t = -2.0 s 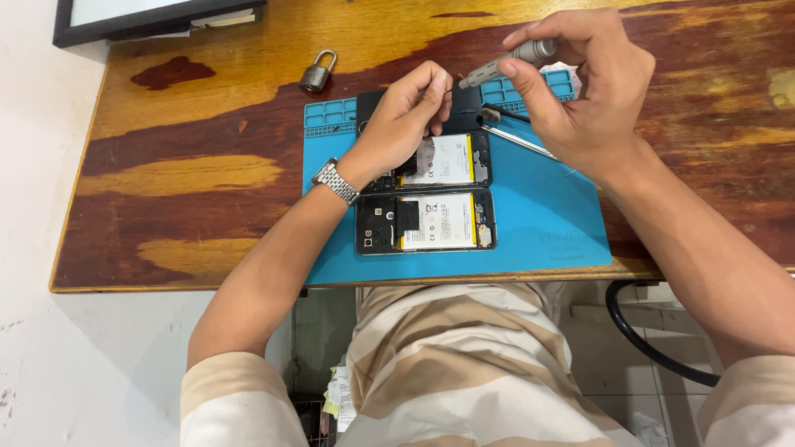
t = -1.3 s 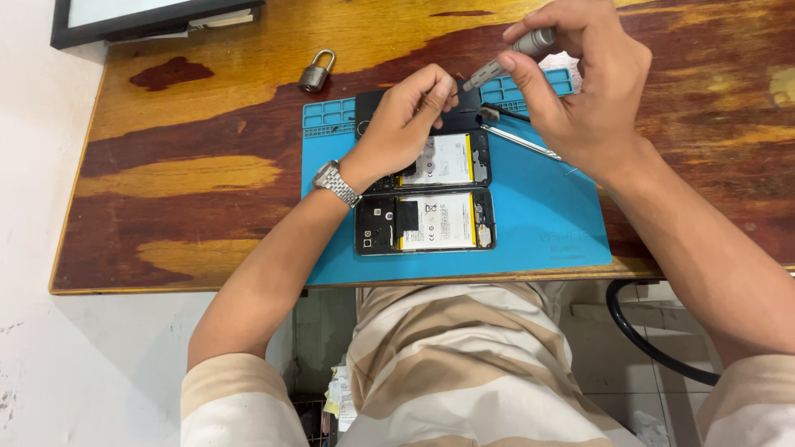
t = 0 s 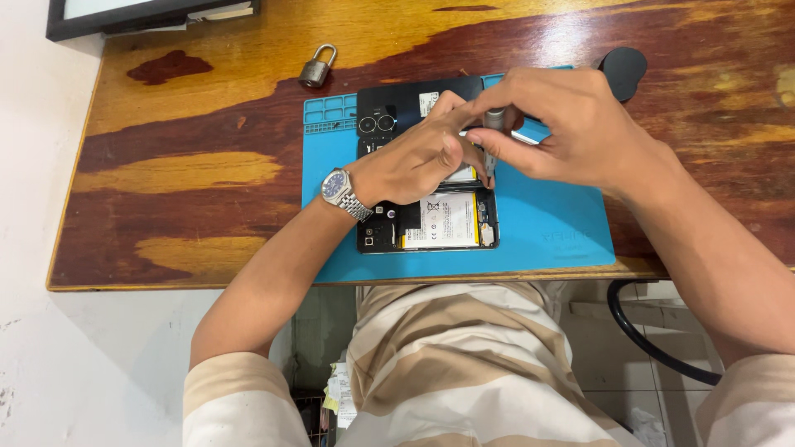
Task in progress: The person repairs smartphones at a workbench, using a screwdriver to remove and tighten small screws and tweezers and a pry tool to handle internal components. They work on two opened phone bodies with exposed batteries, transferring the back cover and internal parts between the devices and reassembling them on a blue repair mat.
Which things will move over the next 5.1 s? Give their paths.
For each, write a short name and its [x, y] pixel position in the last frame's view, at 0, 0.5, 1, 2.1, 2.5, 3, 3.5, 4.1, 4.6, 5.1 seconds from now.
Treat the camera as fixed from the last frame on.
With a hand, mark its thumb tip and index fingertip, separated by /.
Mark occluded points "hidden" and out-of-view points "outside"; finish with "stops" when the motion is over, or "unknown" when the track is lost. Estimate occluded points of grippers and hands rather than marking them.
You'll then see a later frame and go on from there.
grey precision screwdriver: [493, 134] [489, 137] [491, 148] [505, 165] [502, 172] [526, 108] [508, 111] [507, 111] [519, 89] [510, 94]
left hand: [451, 147]/[487, 174] [446, 144]/[497, 164] [444, 136]/[494, 149] [470, 101]/[475, 100] [473, 107]/[470, 104] [477, 144]/[468, 128] [474, 152]/[468, 129] stops
right hand: [478, 135]/[479, 111] [476, 147]/[475, 124] [483, 171]/[484, 155] [474, 140]/[487, 138] [472, 153]/[483, 149] [511, 59]/[519, 82] [491, 71]/[505, 87] [488, 68]/[505, 79] [492, 90]/[514, 67] [494, 103]/[506, 71]

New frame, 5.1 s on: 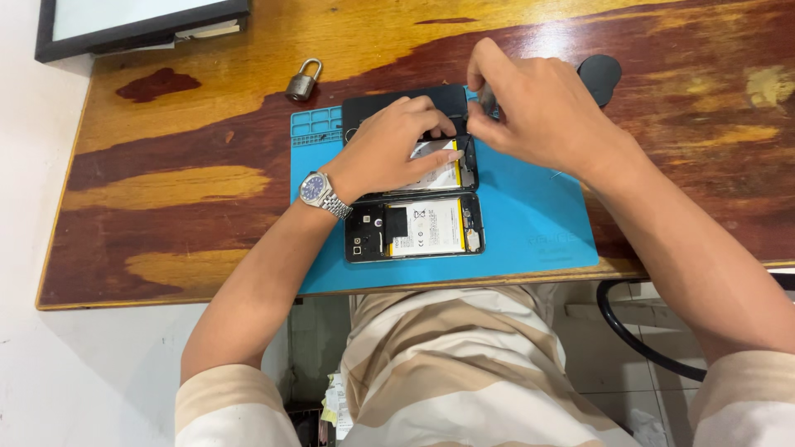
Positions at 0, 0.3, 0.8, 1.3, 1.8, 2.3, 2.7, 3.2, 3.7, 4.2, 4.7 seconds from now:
right hand: [473, 113]/[483, 82] [470, 116]/[480, 86] [475, 117]/[493, 80] [475, 114]/[493, 81] [482, 113]/[503, 71] [482, 112]/[500, 72] [480, 113]/[498, 74] [478, 122]/[494, 83] [476, 119]/[493, 85] [476, 133]/[489, 88] [482, 135]/[494, 85]

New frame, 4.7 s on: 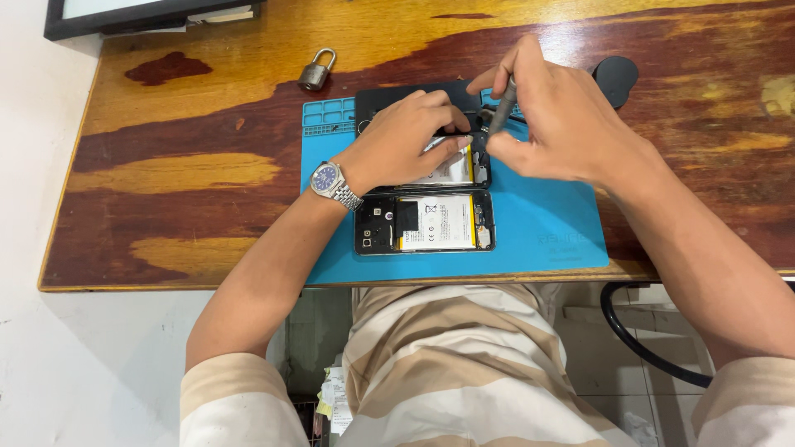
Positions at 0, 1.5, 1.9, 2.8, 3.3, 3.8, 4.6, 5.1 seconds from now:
grey precision screwdriver: [502, 113] [498, 116] [503, 106] [524, 88] [511, 103] [502, 115] [497, 120] [497, 121]
left hand: [465, 145]/[461, 134] [465, 152]/[463, 134] [466, 155]/[467, 133] [474, 162]/[475, 156] [463, 157]/[464, 137] stops
right hand: [496, 131]/[512, 81] [498, 136]/[509, 83] [487, 122]/[510, 82] [500, 95]/[530, 60] [492, 124]/[516, 83] [483, 133]/[501, 95] [484, 143]/[493, 104] [493, 140]/[503, 97]

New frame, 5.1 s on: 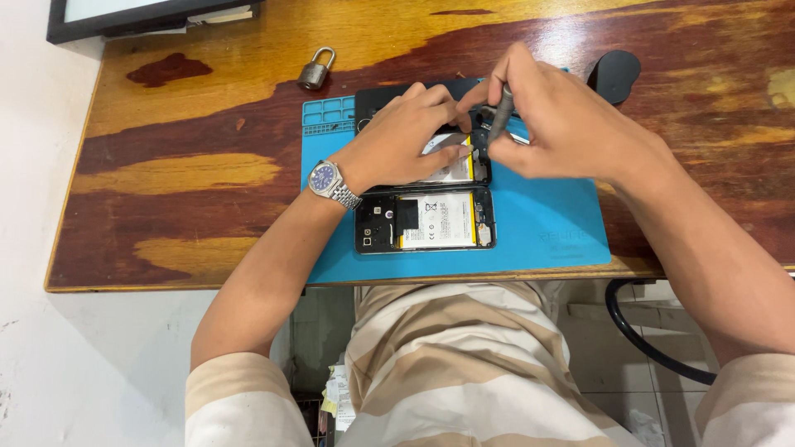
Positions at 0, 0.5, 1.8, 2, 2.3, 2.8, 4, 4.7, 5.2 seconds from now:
grey precision screwdriver: [501, 117] [509, 113] [499, 127] [497, 135] [495, 142] [496, 140] [522, 98] [528, 92] [539, 82]
opened blue-edged phone body: [429, 160] [429, 160] [429, 160] [429, 160] [429, 160] [429, 160] [426, 161] [422, 148] [422, 140]
left hand: [464, 155]/[462, 132] [465, 155]/[465, 130] [467, 156]/[467, 132] [462, 156]/[464, 132] [463, 155]/[457, 130] [463, 155]/[458, 130] [456, 197]/[437, 129] [459, 172]/[440, 110] [450, 138]/[456, 121]
right hand: [496, 136]/[506, 92] [499, 137]/[513, 92] [480, 152]/[498, 113] [487, 163]/[494, 123] [492, 164]/[500, 125] [494, 163]/[505, 118] [503, 125]/[524, 82] [509, 107]/[535, 77] [518, 84]/[541, 72]

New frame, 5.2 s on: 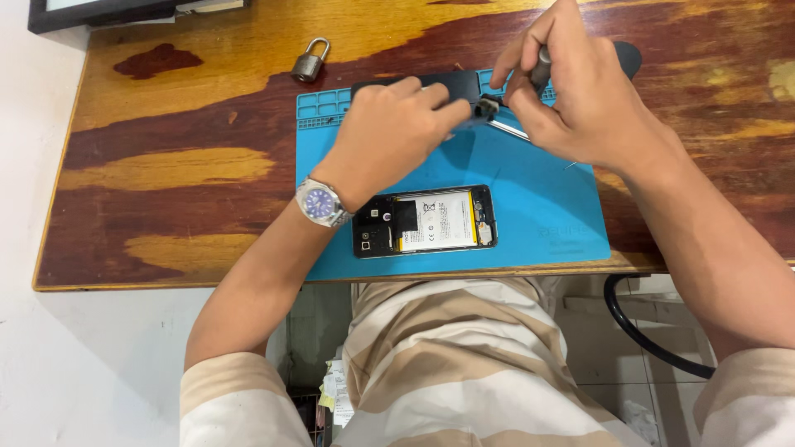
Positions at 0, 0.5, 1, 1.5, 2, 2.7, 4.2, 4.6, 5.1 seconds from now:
grey precision screwdriver: [539, 75] [537, 74] [532, 70] [532, 66] [511, 103] [488, 143] [511, 130] stops
opened blue-edged phone body: [419, 134] [418, 132] [418, 111] [410, 130] [403, 119] [401, 116] [402, 129] stops
left hand: [447, 132]/[454, 114] [445, 135]/[453, 120] [436, 114]/[445, 90] [418, 124]/[432, 114] [415, 129]/[423, 101] [414, 129]/[421, 95] [421, 131]/[435, 107] stops
right hand: [517, 76]/[541, 64] [518, 82]/[542, 63] [500, 71]/[532, 54] [504, 68]/[527, 53] [476, 136]/[463, 110] [469, 149]/[446, 118] [510, 153]/[504, 130] [503, 146]/[501, 123] [503, 142]/[499, 121]

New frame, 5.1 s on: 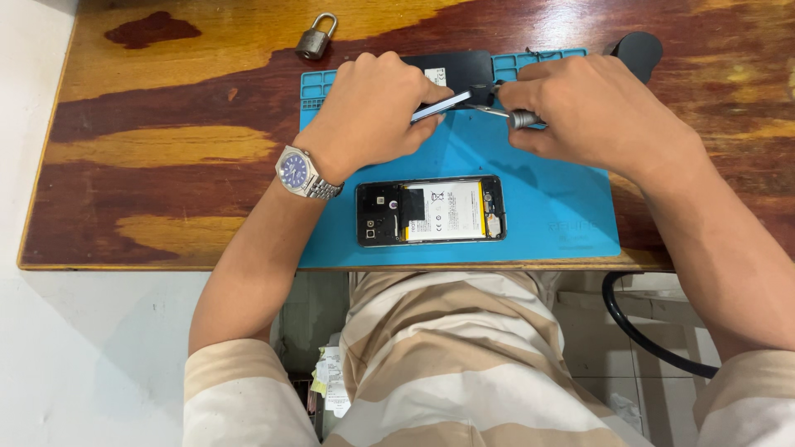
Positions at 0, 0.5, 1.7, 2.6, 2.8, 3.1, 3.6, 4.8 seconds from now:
grey precision screwdriver: [523, 118] [523, 112] [514, 88] [510, 123] [506, 131] [505, 136] [518, 103] [559, 62]
opened blue-edged phone body: [414, 115] [409, 114] [405, 111] [402, 107] [400, 103] [399, 102] [398, 105] [399, 113]
left hand: [432, 117]/[449, 93] [432, 117]/[445, 93] [429, 115]/[441, 94] [428, 114]/[433, 88] [425, 112]/[429, 88] [425, 111]/[428, 88] [425, 109]/[429, 86] [425, 116]/[433, 95]
right hand: [520, 132]/[516, 110] [522, 126]/[516, 105] [495, 116]/[495, 98] [513, 132]/[494, 118] [514, 138]/[499, 121] [515, 138]/[502, 122] [501, 105]/[498, 95] [530, 71]/[540, 50]

